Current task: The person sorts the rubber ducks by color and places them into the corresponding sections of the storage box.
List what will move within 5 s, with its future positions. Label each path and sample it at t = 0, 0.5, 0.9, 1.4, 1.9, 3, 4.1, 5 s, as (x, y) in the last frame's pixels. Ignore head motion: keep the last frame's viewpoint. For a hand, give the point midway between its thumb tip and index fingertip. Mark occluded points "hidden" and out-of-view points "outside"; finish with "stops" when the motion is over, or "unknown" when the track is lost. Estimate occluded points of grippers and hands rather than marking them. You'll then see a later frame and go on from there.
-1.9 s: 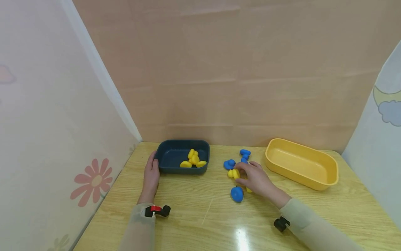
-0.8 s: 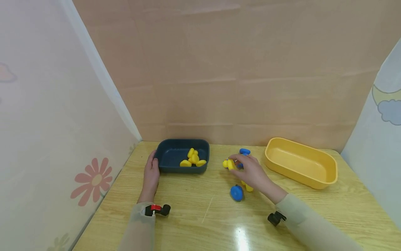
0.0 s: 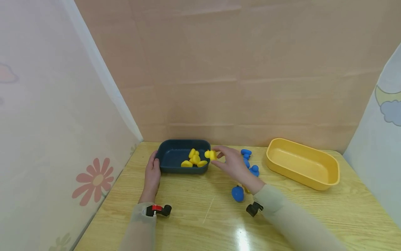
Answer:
yellow rubber duck: (211, 155) (202, 153) (178, 157) stops
right hand: (214, 157) (205, 155) (200, 152) (204, 154) (213, 151) (241, 161) (254, 180) (251, 187)

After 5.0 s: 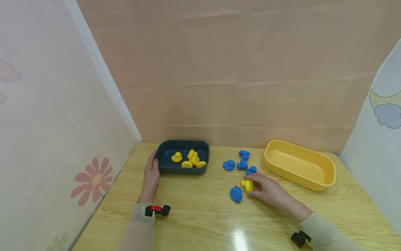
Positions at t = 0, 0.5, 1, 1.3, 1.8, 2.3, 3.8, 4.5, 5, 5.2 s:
yellow rubber duck: (247, 185) (247, 185) (246, 182) (240, 178) (229, 172) (214, 164) (203, 155) stops
right hand: (249, 187) (249, 188) (248, 184) (242, 181) (230, 174) (214, 165) (208, 158) (221, 161) (235, 165) (241, 166)

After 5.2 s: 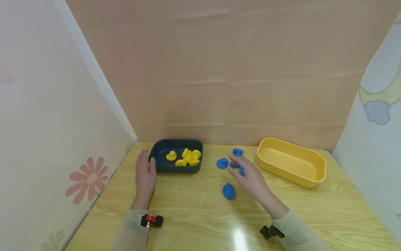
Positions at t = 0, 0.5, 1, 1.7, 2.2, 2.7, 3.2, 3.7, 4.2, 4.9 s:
blue rubber duck: (229, 191) (229, 191) (229, 191) (229, 191) (229, 191) (229, 191) (229, 191) (228, 190) (229, 190) (233, 182)
left hand: (151, 155) (169, 155) (195, 161) (224, 176) (233, 184) (235, 188) (235, 190) (235, 192) (237, 193) (240, 182)
right hand: (232, 164) (249, 165) (269, 164) (303, 164) (322, 164) (325, 166) (323, 164) (320, 163) stops

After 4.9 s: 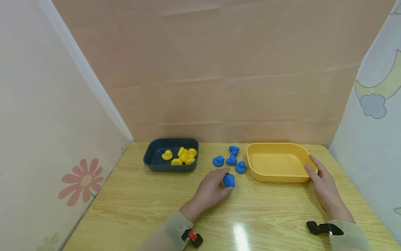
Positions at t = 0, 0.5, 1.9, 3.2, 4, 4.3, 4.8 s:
blue rubber duck: (229, 181) (241, 168) (255, 159) (255, 163) stops
left hand: (235, 180) (247, 168) (262, 158) (232, 157) (225, 159) stops

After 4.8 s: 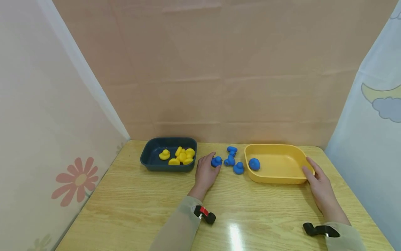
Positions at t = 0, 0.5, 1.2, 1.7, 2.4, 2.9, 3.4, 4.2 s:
blue rubber duck: (217, 162) (217, 162) (216, 161) (218, 159) (236, 160) (255, 164) (255, 165) (266, 171)
left hand: (221, 160) (220, 161) (220, 161) (223, 159) (242, 160) (261, 164) (262, 165) (258, 165)

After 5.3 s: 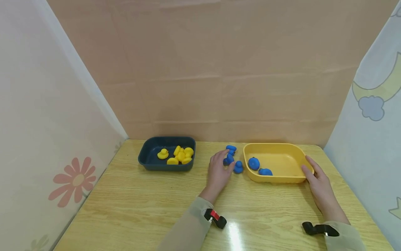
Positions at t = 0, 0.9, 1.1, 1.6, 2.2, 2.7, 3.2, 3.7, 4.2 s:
blue rubber duck: (229, 160) (229, 160) (229, 160) (229, 161) (230, 162) (230, 163) (229, 160) (232, 158) (238, 156)

